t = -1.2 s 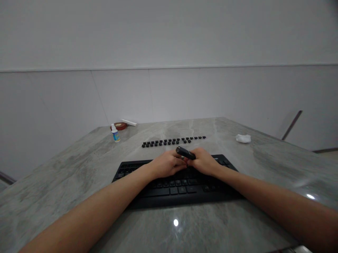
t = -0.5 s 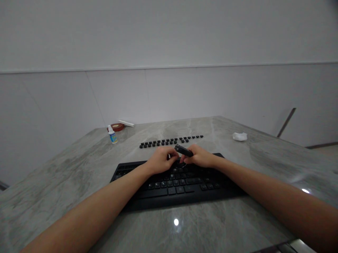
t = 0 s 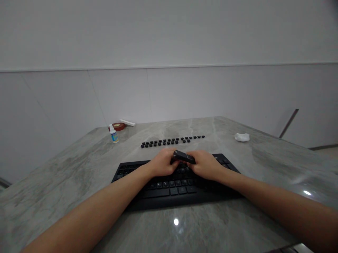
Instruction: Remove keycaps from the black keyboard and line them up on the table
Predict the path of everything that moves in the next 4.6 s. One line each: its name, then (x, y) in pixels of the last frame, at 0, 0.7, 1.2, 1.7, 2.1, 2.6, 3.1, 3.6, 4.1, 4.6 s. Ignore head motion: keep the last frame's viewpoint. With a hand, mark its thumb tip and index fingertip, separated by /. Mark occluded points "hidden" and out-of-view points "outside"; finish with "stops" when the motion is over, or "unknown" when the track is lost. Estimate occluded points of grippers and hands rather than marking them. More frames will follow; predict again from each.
black pen-shaped prying tool: (184, 157) (188, 150) (192, 146) (196, 145) (204, 142) (203, 148) (192, 158) (190, 154) (195, 142) (197, 129)
small black keycap: hidden hidden hidden hidden hidden hidden hidden (174, 160) (187, 151) (196, 138)
left hand: (178, 162)/(181, 164) (184, 167)/(188, 169) (185, 168)/(190, 167) (185, 166)/(191, 163) (177, 160)/(186, 167) (180, 161)/(183, 160) (180, 157)/(186, 147) (183, 161)/(180, 161) (182, 159)/(187, 147) (177, 155)/(184, 148)
right hand: (190, 163)/(187, 165) (189, 162)/(185, 164) (192, 160)/(187, 162) (195, 157)/(190, 159) (197, 149)/(192, 150) (200, 150)/(193, 150) (193, 160)/(187, 159) (187, 159)/(190, 163) (188, 148)/(189, 152) (194, 137)/(195, 139)

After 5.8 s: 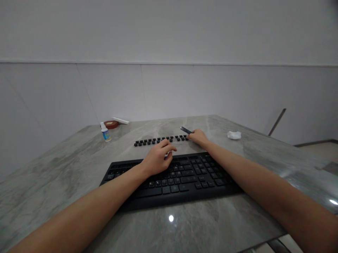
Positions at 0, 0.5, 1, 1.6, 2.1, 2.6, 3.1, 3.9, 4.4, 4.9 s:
black pen-shaped prying tool: (186, 130) (187, 131) (194, 122) (209, 114) (197, 138) (196, 157) (194, 157) (192, 177) (184, 154) (181, 152)
left hand: (170, 153)/(178, 152) (170, 153)/(177, 154) (170, 153)/(177, 155) (169, 154)/(175, 155) (170, 157)/(176, 157) (176, 157)/(175, 158) (177, 157)/(176, 158) (178, 161)/(176, 163) stops
right hand: (188, 138)/(189, 138) (187, 138)/(190, 139) (191, 126)/(192, 131) (197, 114)/(196, 126) (180, 145)/(182, 148) (179, 154)/(177, 156) (183, 158)/(179, 154) (187, 164)/(178, 159) (186, 161)/(183, 159) (186, 160)/(187, 163)

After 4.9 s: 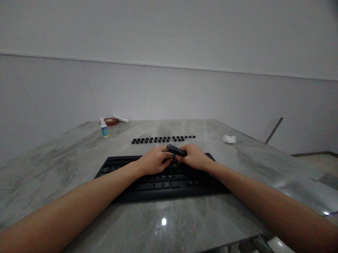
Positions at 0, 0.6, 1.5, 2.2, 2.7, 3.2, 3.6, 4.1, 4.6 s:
black pen-shaped prying tool: (176, 150) (180, 148) (184, 141) (184, 140) (184, 141) (184, 140) (192, 137) (189, 139) (188, 141)
left hand: (171, 160)/(173, 162) (172, 160)/(172, 163) (171, 160)/(173, 163) (168, 162)/(184, 162) (168, 162)/(185, 162) (167, 162)/(186, 162) (164, 162)/(185, 160) (166, 160)/(181, 159) (174, 160)/(178, 160)
right hand: (180, 159)/(181, 162) (181, 159)/(179, 159) (182, 157)/(177, 158) (182, 156)/(178, 157) (183, 157)/(178, 157) (183, 156)/(179, 157) (187, 153)/(184, 153) (183, 153)/(180, 155) (180, 154)/(176, 153)

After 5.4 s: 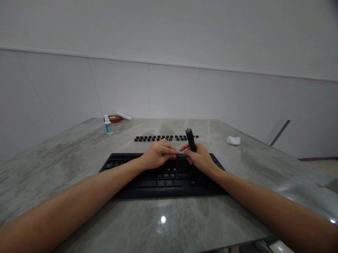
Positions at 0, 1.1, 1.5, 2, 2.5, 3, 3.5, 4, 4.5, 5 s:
black pen-shaped prying tool: (191, 141) (188, 145) (197, 137) (191, 134) (194, 132) (196, 131) (196, 132) (193, 132) stops
wide black keycap: hidden (180, 156) (178, 149) (180, 142) (187, 140) (191, 139) stops
left hand: (176, 157)/(180, 157) (176, 155)/(183, 149) (174, 150)/(177, 138) (175, 151)/(174, 135) (171, 148)/(175, 138) (170, 148)/(175, 139) (170, 149)/(176, 139) stops
right hand: (185, 152)/(180, 152) (184, 150)/(182, 151) (186, 145)/(185, 144) (184, 139)/(188, 144) unknown

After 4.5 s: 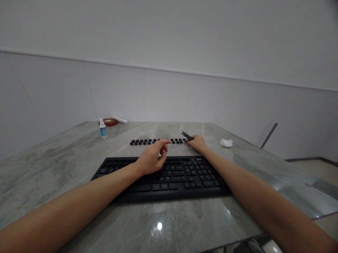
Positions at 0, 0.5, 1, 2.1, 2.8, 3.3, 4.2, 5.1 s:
black pen-shaped prying tool: (187, 136) (187, 136) (187, 136) (183, 139) (182, 141) (181, 141) (179, 140) (177, 140)
right hand: (188, 143)/(187, 141) (188, 143)/(187, 141) (189, 144)/(187, 141) (187, 145)/(183, 144) (185, 146)/(179, 143) (185, 146)/(179, 145) (182, 144)/(178, 143) (177, 144)/(179, 145)

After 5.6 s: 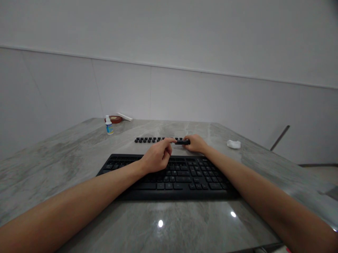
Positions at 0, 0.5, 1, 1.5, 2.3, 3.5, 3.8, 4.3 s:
black pen-shaped prying tool: (183, 142) (183, 146) (184, 144) (183, 144) (183, 144) (184, 145) (184, 145) (187, 137)

